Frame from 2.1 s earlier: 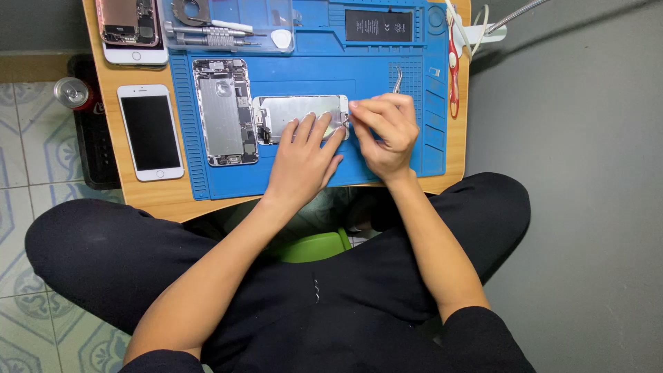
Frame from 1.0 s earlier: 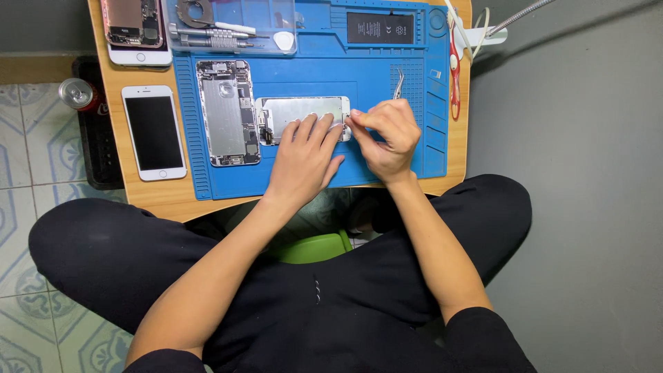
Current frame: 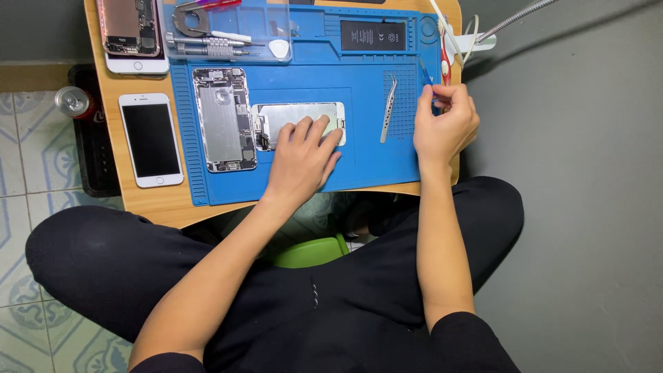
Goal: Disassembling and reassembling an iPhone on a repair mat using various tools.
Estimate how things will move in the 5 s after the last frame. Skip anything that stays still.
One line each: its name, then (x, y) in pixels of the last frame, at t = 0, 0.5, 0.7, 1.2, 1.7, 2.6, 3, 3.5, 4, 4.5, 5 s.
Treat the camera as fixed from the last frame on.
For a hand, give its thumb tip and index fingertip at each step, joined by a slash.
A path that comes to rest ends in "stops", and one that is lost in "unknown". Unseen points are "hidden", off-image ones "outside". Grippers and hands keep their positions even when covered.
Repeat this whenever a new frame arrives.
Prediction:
small blue screwdriver: (430, 84) (416, 82) (415, 80) (415, 86) stops
curved metal tweezers: (388, 110) (388, 110) (388, 110) (395, 98) (407, 102) (430, 64) (429, 62) (428, 62) (415, 98) (383, 122) (386, 123)
left hand: (339, 151)/(339, 131) (339, 148)/(339, 131) (340, 149)/(340, 132) (339, 147)/(341, 131) (338, 147)/(343, 128) (337, 152)/(340, 138) (336, 152)/(340, 138) (337, 153)/(340, 138) (339, 140)/(342, 128) stops
right hand: (430, 88)/(434, 93) (410, 103)/(412, 102) (412, 103)/(412, 103) (389, 101)/(399, 105) (404, 83)/(417, 71) (413, 55)/(410, 60) (410, 53)/(409, 60) (408, 54)/(407, 61) (401, 88)/(390, 95) (372, 113)/(363, 123) (377, 114)/(365, 124)

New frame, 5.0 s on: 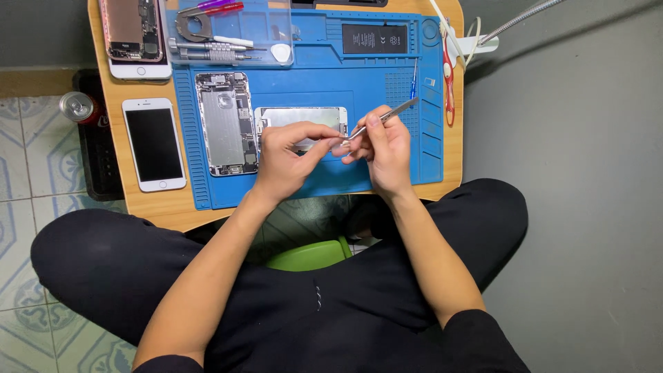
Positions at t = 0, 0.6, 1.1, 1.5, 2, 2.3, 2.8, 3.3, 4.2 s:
curved metal tweezers: (381, 119) (374, 159) (370, 159) (370, 158) (383, 132) (381, 133) (373, 131) stops
left hand: (333, 138)/(339, 136) (328, 137)/(328, 132) (327, 136)/(330, 130) (327, 135)/(331, 129) (320, 137)/(319, 122) (330, 147)/(333, 135) stops
right hand: (374, 114)/(362, 124) (343, 147)/(346, 145) (339, 143)/(344, 144) (339, 143)/(342, 144) (360, 124)/(357, 125) (364, 129)/(361, 132) (354, 124)/(351, 129) stops

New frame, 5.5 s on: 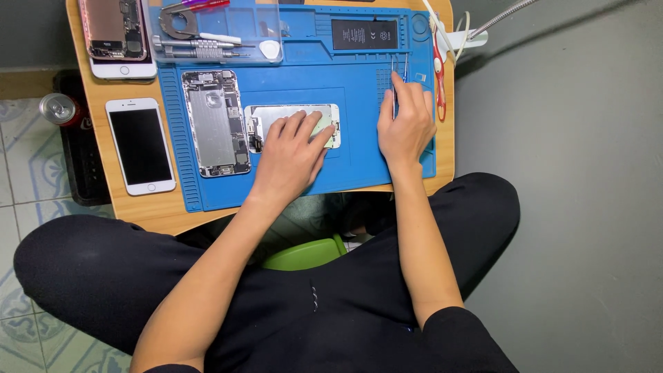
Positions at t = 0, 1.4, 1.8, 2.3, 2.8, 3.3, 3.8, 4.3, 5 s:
small blue screwdriver: (406, 75) (375, 99) (362, 95) (354, 113) stops
right hand: (390, 89)/(391, 77) (366, 96)/(369, 86) (355, 99)/(368, 79) (346, 117)/(369, 98) (342, 115)/(365, 97) stops

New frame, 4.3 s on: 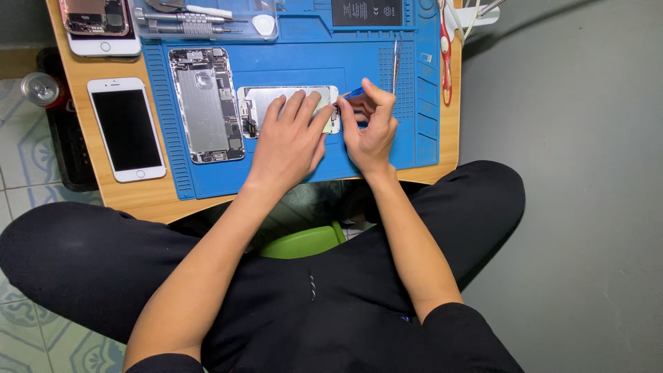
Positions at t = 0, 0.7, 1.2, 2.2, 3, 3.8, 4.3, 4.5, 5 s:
small blue screwdriver: (352, 94) (352, 94) (346, 95) (339, 100) (343, 99) (338, 98) (434, 81) (435, 64) (411, 59)
right hand: (342, 98)/(364, 80) (342, 97)/(365, 79) (342, 99)/(355, 81) (337, 90)/(335, 85) (339, 90)/(344, 85) (335, 90)/(339, 92) (415, 59)/(429, 70) (432, 55)/(439, 65) (411, 70)/(412, 72)

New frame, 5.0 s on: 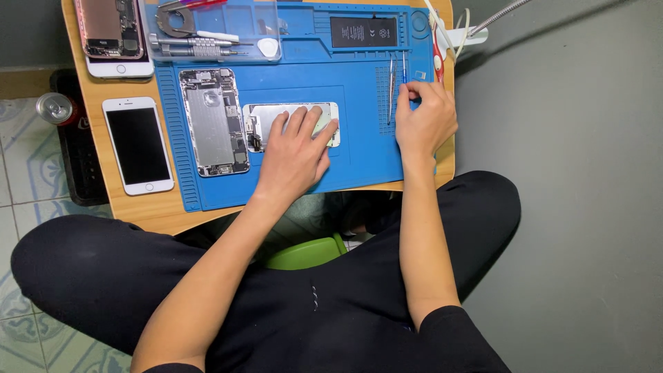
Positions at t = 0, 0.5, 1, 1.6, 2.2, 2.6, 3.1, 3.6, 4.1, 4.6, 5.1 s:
curved metal tweezers: (392, 91) (394, 69) (417, 65) (419, 49) (417, 38) (416, 39) (419, 40) (421, 41) (409, 68) (371, 104) (386, 109)
tiny metal bracket: hidden hidden hidden hidden hidden hidden hidden hidden (364, 81) (332, 126) (333, 123)
left hand: (324, 146)/(334, 123) (328, 146)/(334, 118) (325, 148)/(334, 123) (325, 148)/(334, 122) (325, 148)/(334, 121) (325, 148)/(334, 121) (325, 149)/(334, 121) (325, 147)/(334, 122) (331, 144)/(330, 120) (326, 125)/(330, 120) (326, 126)/(329, 120)
right hand: (406, 88)/(407, 91) (398, 73)/(402, 83) (396, 60)/(405, 48) (400, 53)/(400, 57) (399, 45)/(400, 48) (403, 45)/(401, 46) (402, 45)/(402, 48) (403, 45)/(402, 53) (390, 72)/(388, 69) (362, 102)/(353, 110) (376, 109)/(369, 108)

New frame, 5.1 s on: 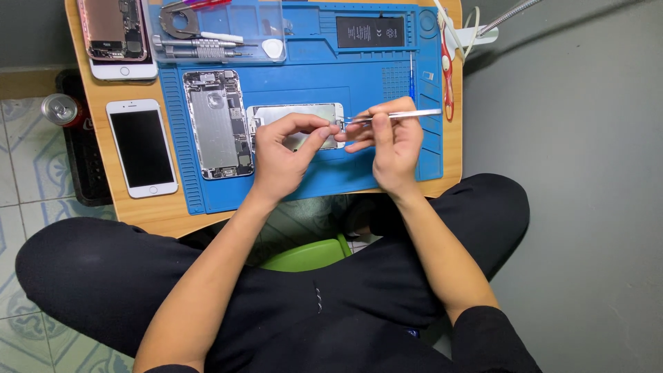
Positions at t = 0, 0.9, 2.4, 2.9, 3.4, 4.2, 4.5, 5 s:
curved metal tweezers: (394, 116) (371, 149) (376, 126) (376, 125) (378, 125) (400, 83) (397, 91) (395, 92)
left hand: (330, 129)/(334, 123) (327, 128)/(326, 120) (337, 149)/(338, 125) stops
right hand: (383, 112)/(375, 111) (342, 136)/(346, 137) (359, 120)/(357, 123) (359, 120)/(357, 123) (359, 120)/(358, 122) (400, 84)/(399, 72) (394, 93)/(397, 78) (415, 81)/(422, 81)

